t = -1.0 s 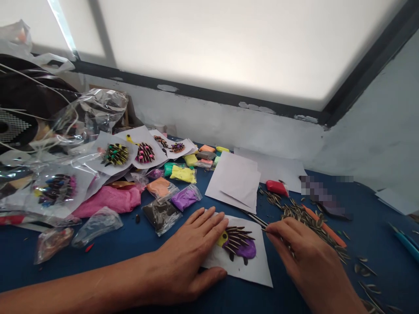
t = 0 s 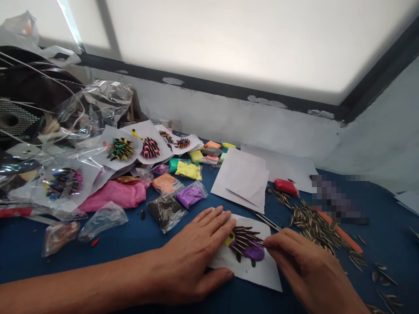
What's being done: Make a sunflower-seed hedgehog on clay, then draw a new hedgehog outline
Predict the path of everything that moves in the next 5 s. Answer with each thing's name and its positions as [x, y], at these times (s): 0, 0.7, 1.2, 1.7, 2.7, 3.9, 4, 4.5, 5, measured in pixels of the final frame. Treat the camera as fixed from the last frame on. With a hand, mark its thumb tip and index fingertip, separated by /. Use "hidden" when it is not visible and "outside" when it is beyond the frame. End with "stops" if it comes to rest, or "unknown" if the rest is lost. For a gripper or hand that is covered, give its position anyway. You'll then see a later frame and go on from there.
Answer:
striped sunflower seed: hidden hidden hidden hidden [281, 230] [250, 249] stops
right hand: [272, 243]/[261, 248] [266, 246]/[262, 256] [288, 232]/[280, 233] [297, 224]/[290, 227] [288, 232]/[280, 231] [261, 251]/[253, 253] [260, 250]/[252, 252] [261, 251]/[255, 261] [277, 241]/[269, 242]

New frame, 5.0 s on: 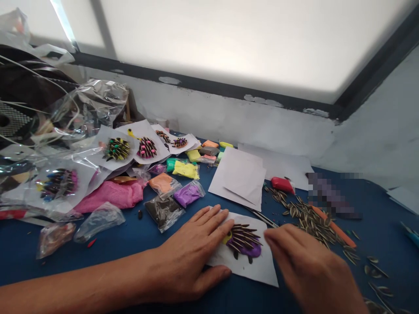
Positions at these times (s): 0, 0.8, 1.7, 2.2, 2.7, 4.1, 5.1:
striped sunflower seed: hidden hidden [269, 230] [261, 230] [265, 236] [251, 240] [252, 242]
left hand: [227, 274]/[236, 224] [228, 276]/[236, 224] [228, 277]/[236, 222] [230, 271]/[233, 214] stops
right hand: [273, 237]/[265, 238] [295, 218]/[292, 223] [279, 235]/[268, 236] [265, 233]/[261, 237] [271, 245]/[266, 245] [259, 244]/[252, 246] [302, 220]/[294, 210]

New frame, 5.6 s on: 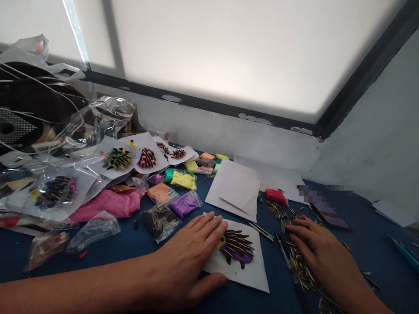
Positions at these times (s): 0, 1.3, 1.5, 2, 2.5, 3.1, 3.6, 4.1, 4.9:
striped sunflower seed: hidden hidden [290, 226] [247, 265] [240, 256] [236, 255] hidden hidden hidden
right hand: [292, 232]/[285, 229] [286, 225]/[286, 235] [292, 226]/[289, 231] [256, 264]/[250, 270] [251, 258]/[243, 262] [245, 256]/[238, 260] [267, 246]/[261, 246] [286, 237]/[281, 240] [261, 261]/[258, 267]

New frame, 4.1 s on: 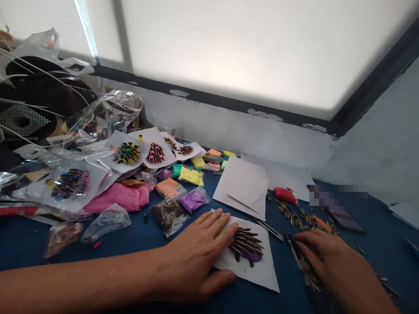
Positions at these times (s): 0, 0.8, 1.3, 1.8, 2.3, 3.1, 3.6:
striped sunflower seed: hidden [264, 259] [259, 255] [258, 255] [254, 255] hidden hidden
right hand: [297, 238]/[291, 241] [272, 261]/[268, 266] [269, 258]/[260, 261] [267, 258]/[260, 265] [267, 259]/[259, 265] [305, 242]/[300, 248] [310, 241]/[302, 243]

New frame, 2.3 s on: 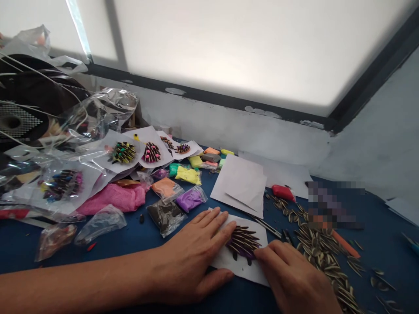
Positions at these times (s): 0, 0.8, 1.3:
right hand: [265, 257]/[258, 263] [304, 239]/[299, 245] [308, 238]/[300, 240]

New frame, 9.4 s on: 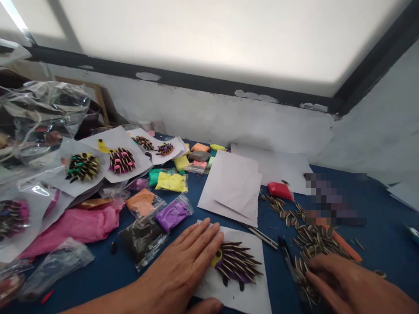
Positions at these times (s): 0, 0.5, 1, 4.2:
left hand: [223, 303]/[233, 233] [224, 311]/[228, 241] [224, 309]/[229, 241] [220, 310]/[229, 242]

